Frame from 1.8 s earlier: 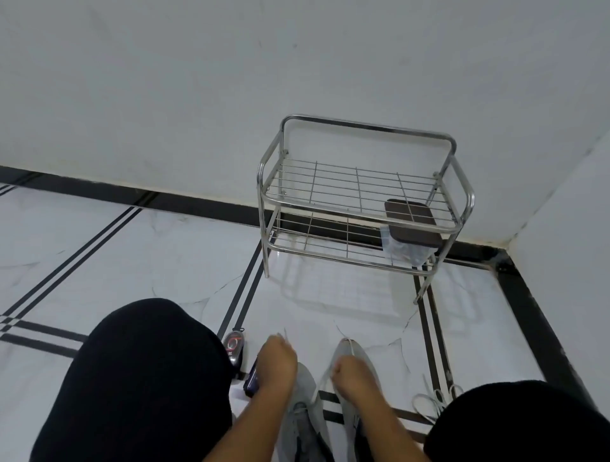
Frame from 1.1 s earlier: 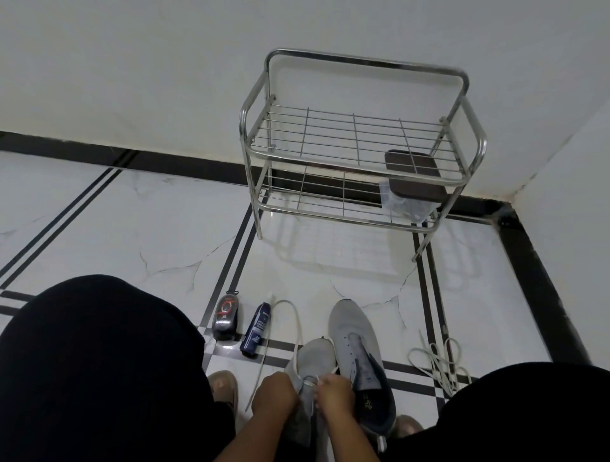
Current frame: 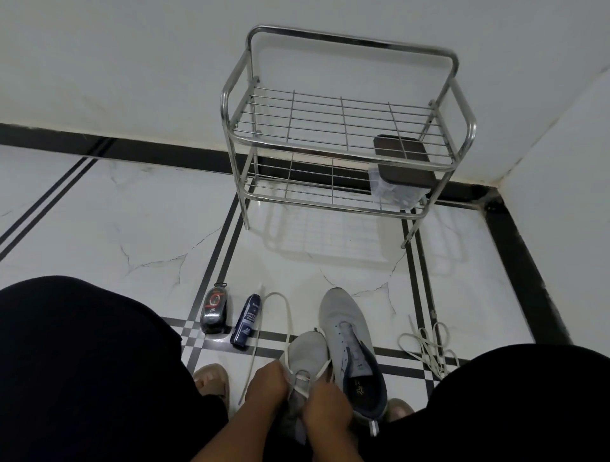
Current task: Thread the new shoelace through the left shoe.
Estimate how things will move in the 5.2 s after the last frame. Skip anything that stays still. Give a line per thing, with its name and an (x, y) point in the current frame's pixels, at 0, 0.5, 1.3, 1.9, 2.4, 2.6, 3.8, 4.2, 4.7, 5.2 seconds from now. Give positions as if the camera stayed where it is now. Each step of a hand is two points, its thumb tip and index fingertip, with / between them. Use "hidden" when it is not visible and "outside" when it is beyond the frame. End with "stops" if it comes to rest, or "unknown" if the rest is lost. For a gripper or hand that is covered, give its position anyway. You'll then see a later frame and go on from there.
grey sneaker (left shoe): (301, 395) (297, 400) (294, 403) (291, 394) (286, 412) (286, 412) (286, 412) (290, 406) stops
white shoelace: (289, 354) (289, 372) (287, 375) (286, 371) (313, 332) (300, 325) (281, 378) (286, 369) (294, 375) (297, 376)
left hand: (289, 372)/(283, 375) (275, 323)/(272, 333) (271, 379)/(268, 381) (280, 356)/(282, 366) (309, 330)/(308, 345) (278, 329)/(286, 341) (314, 321)/(315, 325) (285, 354)/(279, 355) (289, 382)/(289, 388) (292, 380)/(295, 384)
right hand: (313, 380)/(315, 383) (311, 401)/(326, 381) (311, 411)/(315, 403) (302, 403)/(313, 401) (324, 314)/(313, 316) (342, 306)/(334, 306) (322, 312)/(316, 314) (306, 372)/(305, 378) (310, 395)/(300, 397) (309, 399)/(301, 400)

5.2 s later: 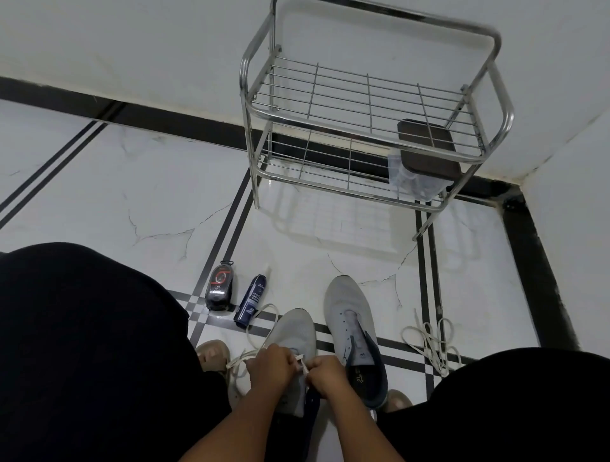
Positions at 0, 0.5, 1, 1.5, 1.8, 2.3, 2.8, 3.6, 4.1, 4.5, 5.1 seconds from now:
white shoelace: (298, 359) (293, 356) (288, 356) (292, 357) (290, 357) (289, 355) (282, 355) (282, 357) (283, 355) (297, 352) (295, 354)
left hand: (294, 363)/(296, 367) (279, 359)/(257, 351) (286, 366)/(265, 350) (279, 361)/(269, 351) (270, 354)/(267, 354) (273, 351)/(261, 342) (274, 369)/(279, 368) (271, 364)/(278, 364) (226, 306)/(233, 300) (274, 353)/(273, 357) (281, 357)/(273, 358)
right hand: (310, 382)/(301, 383) (331, 346)/(326, 346) (311, 345)/(306, 344) (345, 337)/(349, 318) (305, 356)/(308, 359) (314, 341)/(320, 340) (297, 360)/(290, 368) (298, 359)/(289, 359) (314, 382)/(327, 373) (308, 379)/(314, 375) (315, 374)/(320, 369)

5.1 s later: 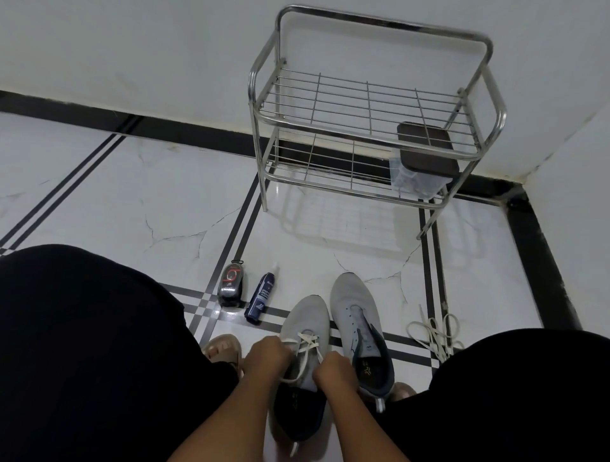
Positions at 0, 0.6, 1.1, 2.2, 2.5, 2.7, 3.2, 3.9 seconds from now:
grey sneaker (left shoe): (302, 370) (299, 373) (300, 376) (297, 385) stops
left hand: (289, 349)/(282, 351) (282, 346)/(283, 338) (280, 326)/(286, 331) (304, 299)/(309, 287) (289, 290)/(307, 288) (301, 287)/(307, 292) (300, 314)/(296, 323) (300, 300)/(300, 304)
right hand: (322, 364)/(327, 361) (320, 367)/(323, 364) (290, 352)/(301, 361) (299, 304)/(294, 302) (293, 309)/(287, 310) (304, 303)/(299, 311) (349, 293)/(336, 291) (322, 316)/(319, 327)

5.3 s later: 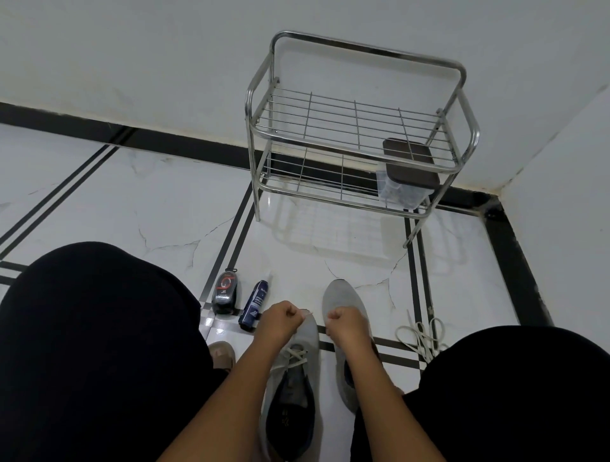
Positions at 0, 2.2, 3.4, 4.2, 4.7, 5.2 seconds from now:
grey sneaker (left shoe): (293, 385) (300, 377) (294, 371) stops
left hand: (302, 314)/(299, 320) (288, 367)/(267, 349) (275, 353)/(269, 355) (272, 348)/(268, 348) (270, 362)/(265, 361) (264, 361)/(266, 362)
right hand: (333, 323)/(325, 323) (324, 353)/(324, 357) (332, 345)/(330, 340) (320, 353)/(323, 353) (305, 336)/(297, 338) (295, 369)/(292, 363)

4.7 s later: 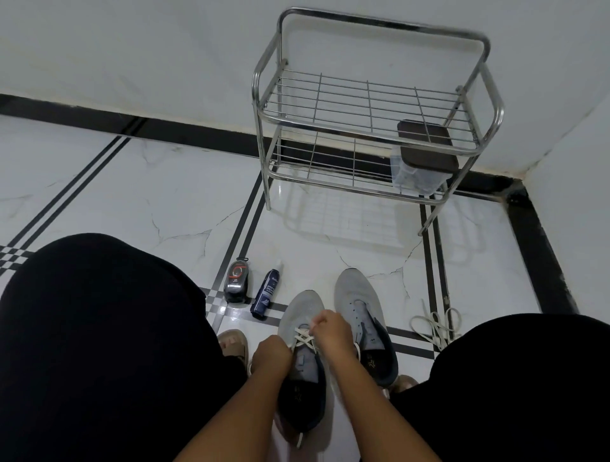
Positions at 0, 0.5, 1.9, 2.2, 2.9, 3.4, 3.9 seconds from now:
grey sneaker (left shoe): (303, 362) (302, 363) (302, 365) (302, 363) (294, 337) (302, 338) (303, 342)
white shoelace: (304, 338) (301, 338) (299, 338) (299, 338) (291, 314) (297, 318) (303, 322)
left hand: (281, 350)/(276, 350) (275, 349)/(277, 350) (285, 352)/(279, 355) (287, 354)/(284, 353) (245, 283)/(243, 278) (211, 264)/(211, 260) (272, 324)/(273, 328)
right hand: (316, 325)/(308, 327) (306, 358)/(303, 351) (301, 351)/(299, 349) (304, 345)/(303, 342) (314, 365)/(318, 364) (324, 338)/(325, 339) (327, 342)/(329, 340)

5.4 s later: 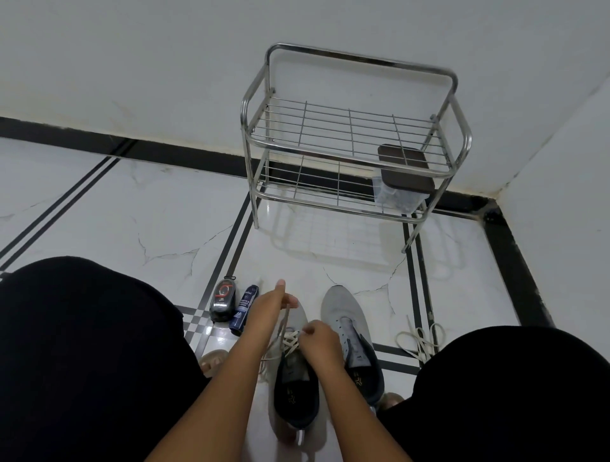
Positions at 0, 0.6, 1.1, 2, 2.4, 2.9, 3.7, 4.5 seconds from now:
left hand: (282, 283)/(298, 302) (266, 277)/(299, 294) (260, 320)/(257, 321) (297, 336)/(296, 343) (289, 347)/(290, 351) (294, 349)/(294, 352) (294, 350)/(295, 353) (280, 359)/(257, 354)
right hand: (305, 333)/(301, 332) (297, 315)/(288, 316) (334, 329)/(324, 327) (305, 358)/(303, 362) (312, 366)/(303, 360) (313, 365)/(303, 359) (310, 363)/(303, 359) (336, 345)/(328, 345)

